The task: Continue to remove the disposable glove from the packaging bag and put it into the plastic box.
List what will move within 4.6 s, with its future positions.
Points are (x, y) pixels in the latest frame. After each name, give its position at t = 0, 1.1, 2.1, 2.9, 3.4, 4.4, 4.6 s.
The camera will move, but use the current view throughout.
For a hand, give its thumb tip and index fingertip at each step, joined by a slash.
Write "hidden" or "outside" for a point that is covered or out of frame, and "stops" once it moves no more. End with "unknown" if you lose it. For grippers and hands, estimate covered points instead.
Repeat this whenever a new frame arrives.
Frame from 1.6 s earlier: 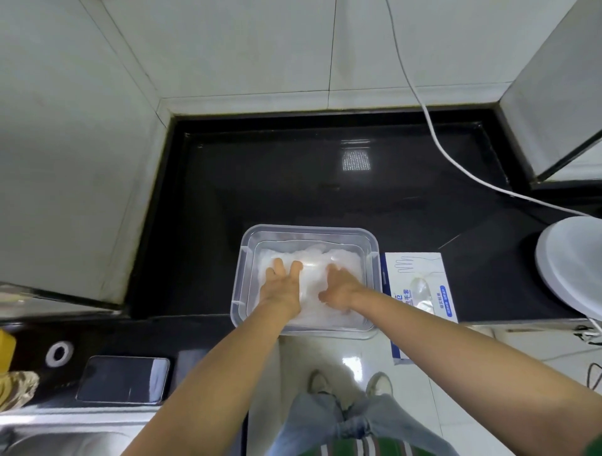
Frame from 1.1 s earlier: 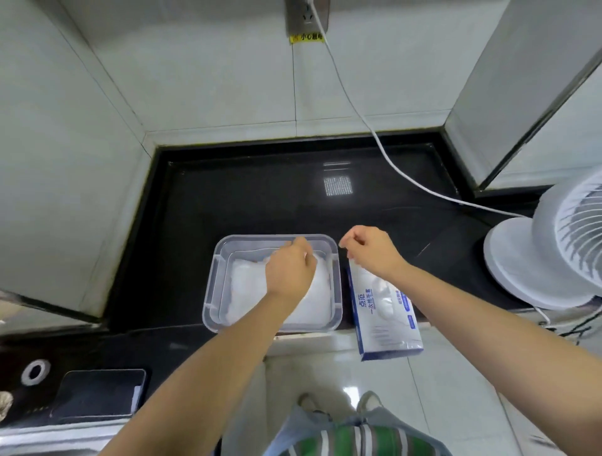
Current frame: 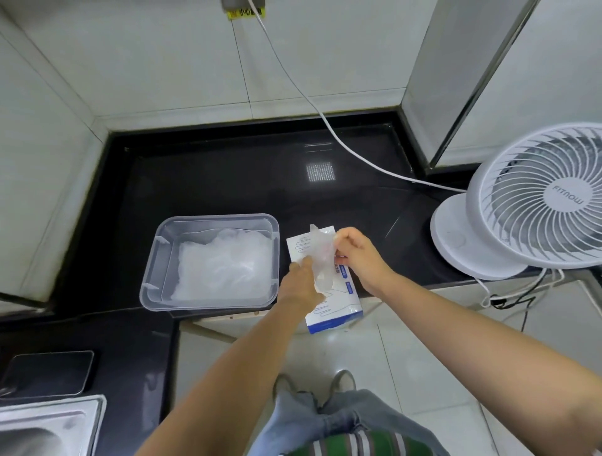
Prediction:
clear disposable glove: (321, 256) (319, 257) (232, 272) (234, 268) hidden hidden hidden
clear disposable glove: hidden hidden hidden hidden hidden (325, 272) (318, 242)
left hand: (324, 294)/(311, 259) (287, 228)/(291, 221) (183, 256)/(177, 234) (235, 285)/(227, 254) (216, 236)/(212, 227) (321, 305)/(311, 262) (323, 301)/(313, 256)
right hand: (335, 242)/(332, 246) (326, 216)/(310, 234) (209, 264)/(199, 262) (235, 279)/(256, 244) (250, 217)/(245, 219) (325, 252)/(319, 255) (332, 233)/(333, 231)

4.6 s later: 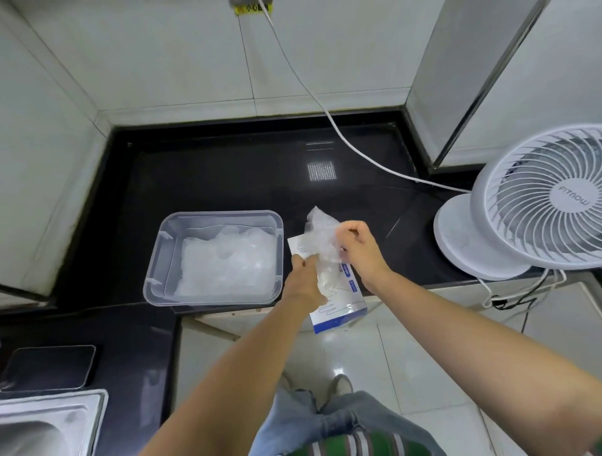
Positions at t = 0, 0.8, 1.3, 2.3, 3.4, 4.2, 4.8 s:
clear disposable glove: (322, 240) (337, 234) (290, 243) (234, 263) hidden hidden hidden
left hand: (326, 299)/(316, 254) (302, 216)/(317, 219) (248, 227)/(254, 235) (192, 255)/(189, 229) (205, 232)/(210, 232) (316, 262)/(324, 257) (331, 290)/(309, 257)
right hand: (336, 231)/(337, 229) (342, 231)/(341, 238) (286, 220)/(280, 221) (226, 261)/(230, 244) (240, 229)/(229, 230) (332, 274)/(329, 274) (348, 238)/(344, 240)

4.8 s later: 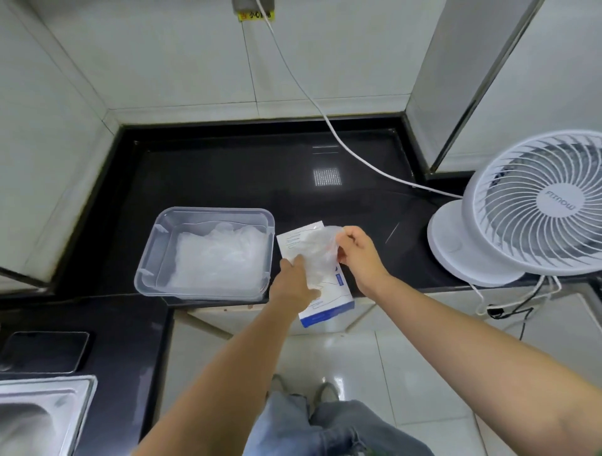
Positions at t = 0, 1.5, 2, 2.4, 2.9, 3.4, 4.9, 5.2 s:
clear disposable glove: (322, 252) (260, 247) (225, 255) (227, 260) hidden hidden hidden hidden
clear disposable glove: hidden hidden hidden hidden hidden (325, 269) (320, 250) (309, 249)
left hand: (320, 289)/(300, 255) (223, 220)/(225, 230) (189, 246)/(188, 225) (212, 268)/(210, 240) (204, 237)/(206, 241) (303, 248)/(306, 250) (296, 249)/(307, 260) (285, 225)/(285, 229)
right hand: (338, 237)/(334, 239) (297, 214)/(291, 211) (220, 264)/(231, 241) (225, 269)/(232, 243) (236, 222)/(231, 229) (324, 269)/(318, 262) (322, 247)/(325, 248) (303, 239)/(305, 244)

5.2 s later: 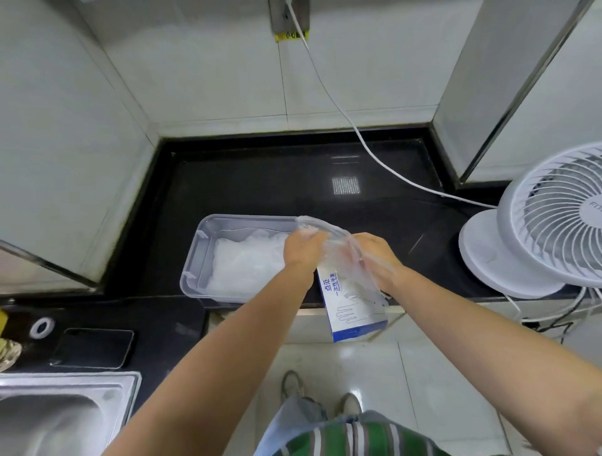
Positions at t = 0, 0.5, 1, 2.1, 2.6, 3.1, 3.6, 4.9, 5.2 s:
clear disposable glove: (343, 256) (275, 250) (256, 265) hidden hidden hidden hidden hidden hidden
clear disposable glove: hidden hidden hidden hidden hidden (350, 279) (354, 258) (357, 247) (337, 260)
left hand: (320, 232)/(320, 236) (239, 234)/(237, 243) (228, 249)/(225, 231) (266, 233)/(269, 235) (344, 272)/(339, 266) (346, 304)/(334, 268) (346, 302)/(332, 263) (348, 235)/(345, 244) (306, 239)/(312, 238)
right hand: (337, 246)/(339, 251) (329, 200)/(318, 207) (261, 264)/(262, 248) (289, 213)/(276, 217) (348, 279)/(346, 273) (349, 262)/(346, 266) (369, 232)/(360, 235) (372, 225)/(361, 228) (364, 215)/(354, 222)

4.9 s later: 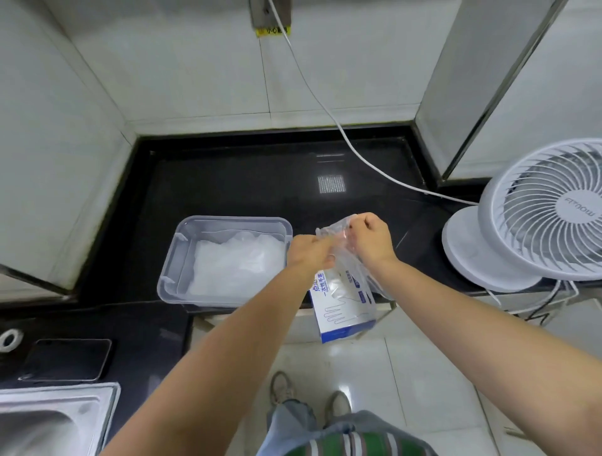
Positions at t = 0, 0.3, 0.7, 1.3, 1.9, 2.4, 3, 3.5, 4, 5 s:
white and blue glove packaging bag: (340, 296) (340, 296) (340, 296) (340, 296) (340, 296) (340, 296) (340, 296) (338, 294) (338, 295) (345, 284)
clear disposable glove: (343, 246) (323, 260) (271, 248) (249, 267) (245, 271) hidden hidden hidden hidden hidden
clear disposable glove: hidden hidden hidden hidden hidden hidden hidden (330, 286) (337, 258) (302, 249)
left hand: (333, 234)/(331, 243) (291, 239)/(297, 238) (232, 219)/(232, 225) (201, 241)/(200, 225) (234, 283)/(233, 252) (232, 271)/(227, 251) (323, 248)/(324, 246) (335, 311)/(318, 267) (333, 305)/(319, 267) (275, 231)/(278, 234)
right hand: (358, 224)/(347, 227) (349, 213)/(340, 221) (301, 209)/(297, 217) (231, 241)/(226, 239) (248, 277)/(250, 250) (242, 247)/(239, 243) (338, 262)/(336, 265) (334, 278)/(329, 284) (351, 230)/(346, 228) (304, 229)/(298, 234)

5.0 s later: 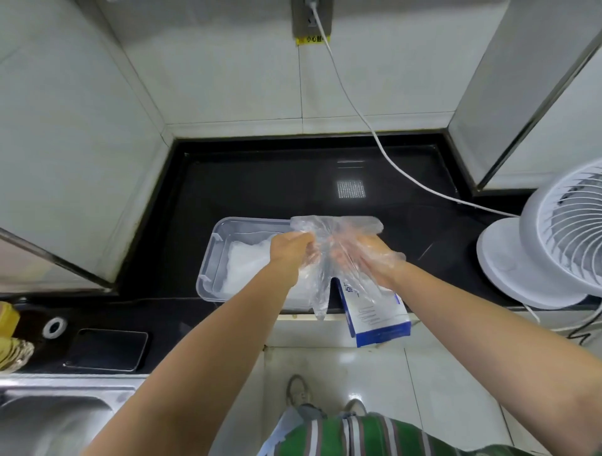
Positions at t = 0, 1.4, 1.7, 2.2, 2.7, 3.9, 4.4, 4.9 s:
clear disposable glove: (337, 254) (276, 272) (276, 273) hidden hidden hidden hidden hidden
clear disposable glove: hidden hidden hidden hidden (359, 289) (364, 246) (313, 244) (288, 254)
left hand: (311, 236)/(313, 238) (264, 285)/(256, 254) (266, 284)/(260, 261) (332, 244)/(336, 244) (361, 306)/(349, 272) (357, 239)/(353, 238) unknown
right hand: (340, 235)/(333, 239) (291, 276)/(294, 252) (282, 264)/(285, 250) (365, 249)/(356, 257) (370, 295)/(358, 287) (377, 237)/(370, 246) (329, 231)/(325, 246) (298, 223)/(300, 235)

